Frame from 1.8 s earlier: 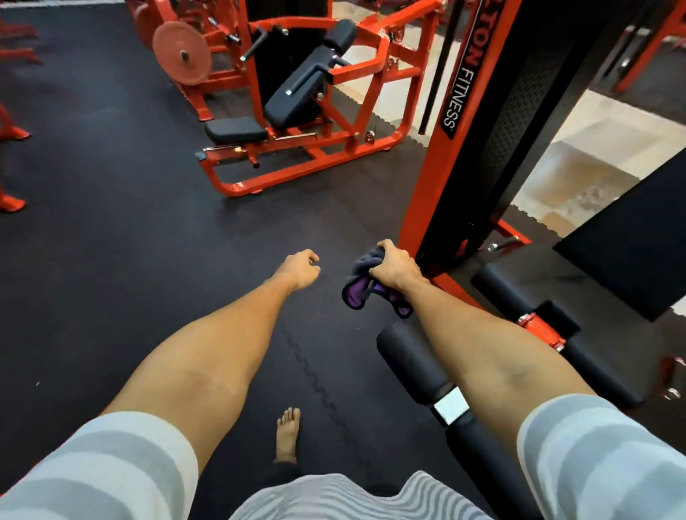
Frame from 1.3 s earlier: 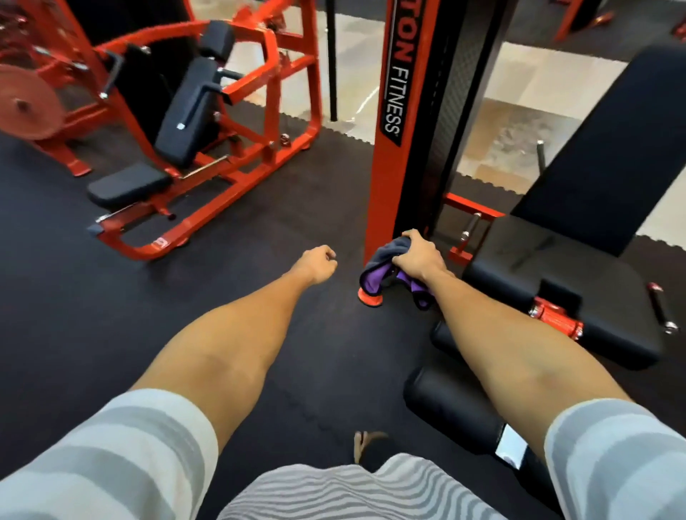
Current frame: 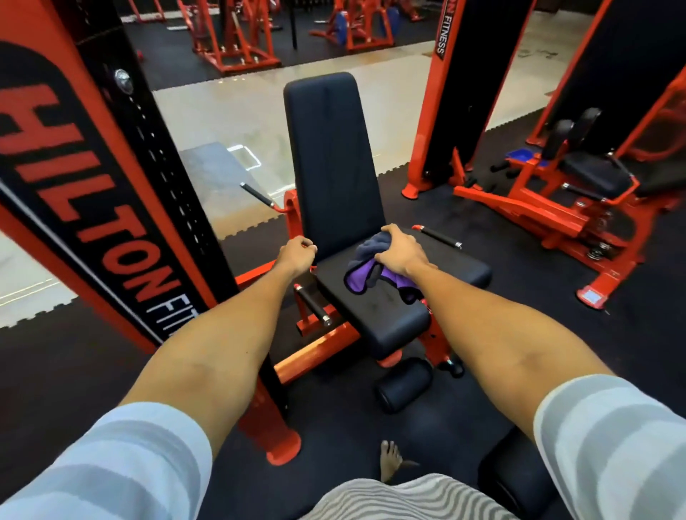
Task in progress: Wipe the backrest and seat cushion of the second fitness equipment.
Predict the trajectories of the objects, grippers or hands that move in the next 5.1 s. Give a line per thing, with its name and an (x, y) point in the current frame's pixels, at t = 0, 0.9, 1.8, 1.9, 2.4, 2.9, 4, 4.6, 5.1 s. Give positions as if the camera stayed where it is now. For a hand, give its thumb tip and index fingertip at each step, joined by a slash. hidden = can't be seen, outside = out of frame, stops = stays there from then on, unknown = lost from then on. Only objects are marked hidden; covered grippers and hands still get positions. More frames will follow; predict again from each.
purple and gray cleaning cloth: (377, 268) (349, 120) (318, 75) (339, 75) (318, 81) (323, 87) (325, 93) (355, 77) (359, 93)
left hand: (311, 248)/(313, 248) (307, 108)/(307, 108) (295, 72)/(302, 77) (296, 75)/(303, 77) (295, 78)/(301, 83) (295, 75)/(302, 77) (297, 75)/(302, 79) (318, 78)/(315, 78) (319, 81)/(315, 80)
right hand: (381, 256)/(384, 232) (354, 110)/(354, 87) (310, 78)/(314, 69) (334, 76)/(339, 67) (307, 84)/(311, 74) (311, 91)/(321, 81) (308, 92)/(319, 81) (347, 73)/(358, 77) (356, 80)/(363, 86)

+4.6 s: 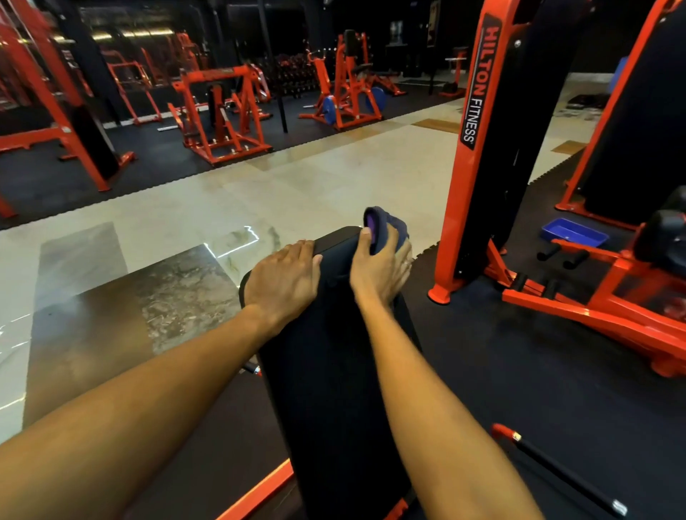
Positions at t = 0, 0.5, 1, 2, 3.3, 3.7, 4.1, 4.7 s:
purple and gray cleaning cloth: (384, 234) (392, 258) (357, 245) (378, 302) (363, 330) (332, 341) (372, 330) (380, 327)
left hand: (314, 258)/(306, 250) (316, 261)/(307, 254) (314, 257)/(306, 261) (315, 259)/(307, 254) (310, 292)/(329, 260) (311, 301)/(332, 269) stops
right hand: (368, 232)/(388, 229) (386, 240)/(396, 240) (325, 238)/(333, 230) (359, 301)/(375, 296) (351, 336)/(369, 318) (300, 351)/(322, 328) (351, 320)/(374, 312) (367, 318)/(388, 314)

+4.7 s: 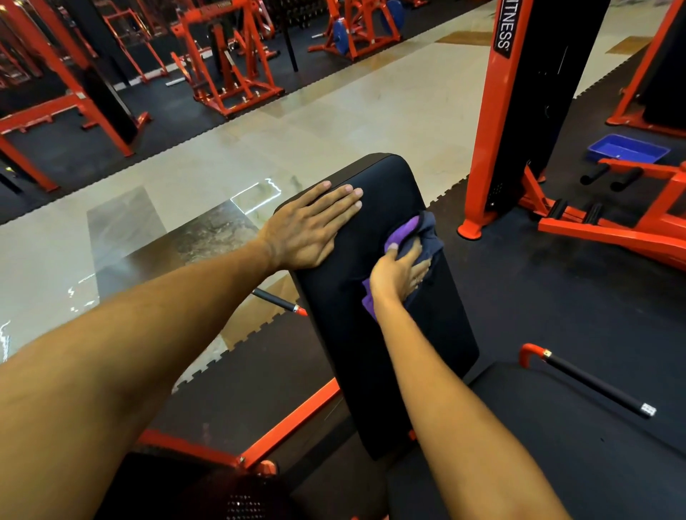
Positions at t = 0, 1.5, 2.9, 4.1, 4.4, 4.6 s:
purple and gray cleaning cloth: (405, 255) (330, 291) (416, 303) (425, 279) (424, 280) (414, 282)
left hand: (335, 231)/(356, 197) (337, 255)/(358, 228) (389, 257)/(406, 223) stops
right hand: (392, 247)/(413, 242) (290, 312)/(347, 280) (410, 295)/(419, 293) (416, 257)/(431, 240) (411, 259)/(429, 247) (404, 256)/(423, 243)

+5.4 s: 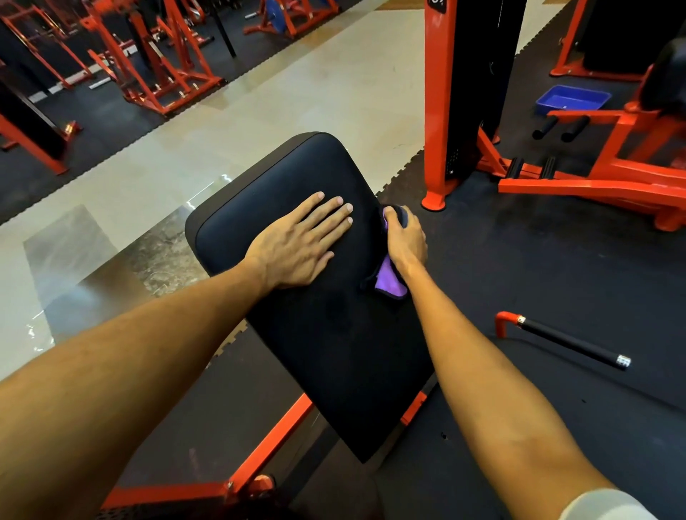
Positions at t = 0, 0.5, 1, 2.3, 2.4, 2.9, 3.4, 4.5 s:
purple and gray cleaning cloth: (391, 255) (392, 284) (396, 292) (329, 363) (335, 373) (321, 371) (314, 375) (364, 364)
left hand: (339, 251)/(353, 209) (339, 250)/(353, 209) (337, 249)/(350, 207) (315, 307)/(332, 270) stops
right hand: (391, 211)/(388, 214) (381, 251)/(397, 242) (383, 264)/(401, 257) (315, 348)/(335, 325) (326, 362)/(343, 338) (307, 375)/(324, 339) (299, 392)/(338, 340) (357, 337)/(378, 323)

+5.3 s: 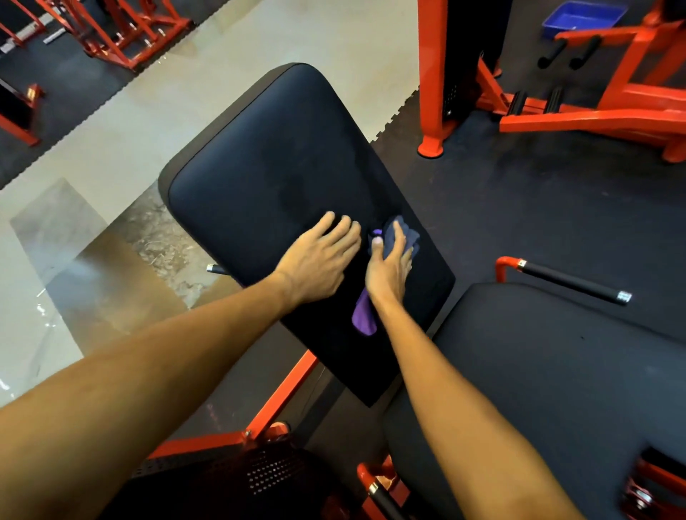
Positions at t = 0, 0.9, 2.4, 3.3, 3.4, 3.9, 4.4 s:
purple and gray cleaning cloth: (386, 266) (409, 261) (420, 281) (422, 293) (410, 284) (400, 311) (398, 338)
left hand: (341, 266)/(355, 229) (390, 238)/(401, 201) (395, 242)/(406, 204) (394, 241)/(405, 204) (394, 242)/(405, 204) (374, 282)/(387, 248) (362, 306)/(378, 274)
right hand: (377, 239)/(392, 223) (390, 245)/(406, 228) (405, 269)/(416, 254) (408, 272)/(425, 261) (391, 271)/(408, 257) (378, 302)/(397, 286) (392, 319)/(408, 309)

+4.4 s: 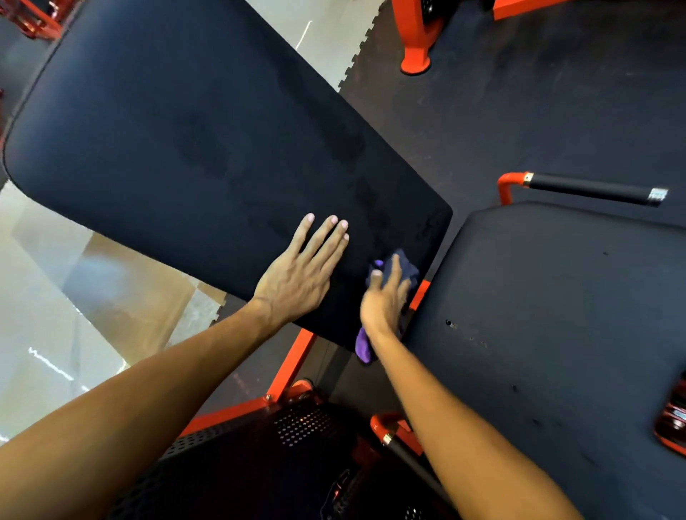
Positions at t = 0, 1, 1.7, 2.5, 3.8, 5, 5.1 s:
purple and gray cleaning cloth: (388, 292) (384, 323) (396, 306) (418, 239) (426, 212) (420, 273) (425, 285)
left hand: (333, 266)/(344, 226) (335, 267)/(346, 227) (364, 250)/(378, 212) (396, 218)/(407, 181) (400, 216)/(409, 180) (399, 244)/(392, 214) (397, 273)/(388, 244)
right hand: (378, 272)/(396, 258) (396, 287)/(410, 288) (411, 262)/(423, 263) (409, 222)/(424, 210) (430, 173)/(421, 172) (414, 244)/(415, 230) (416, 261)/(415, 248)

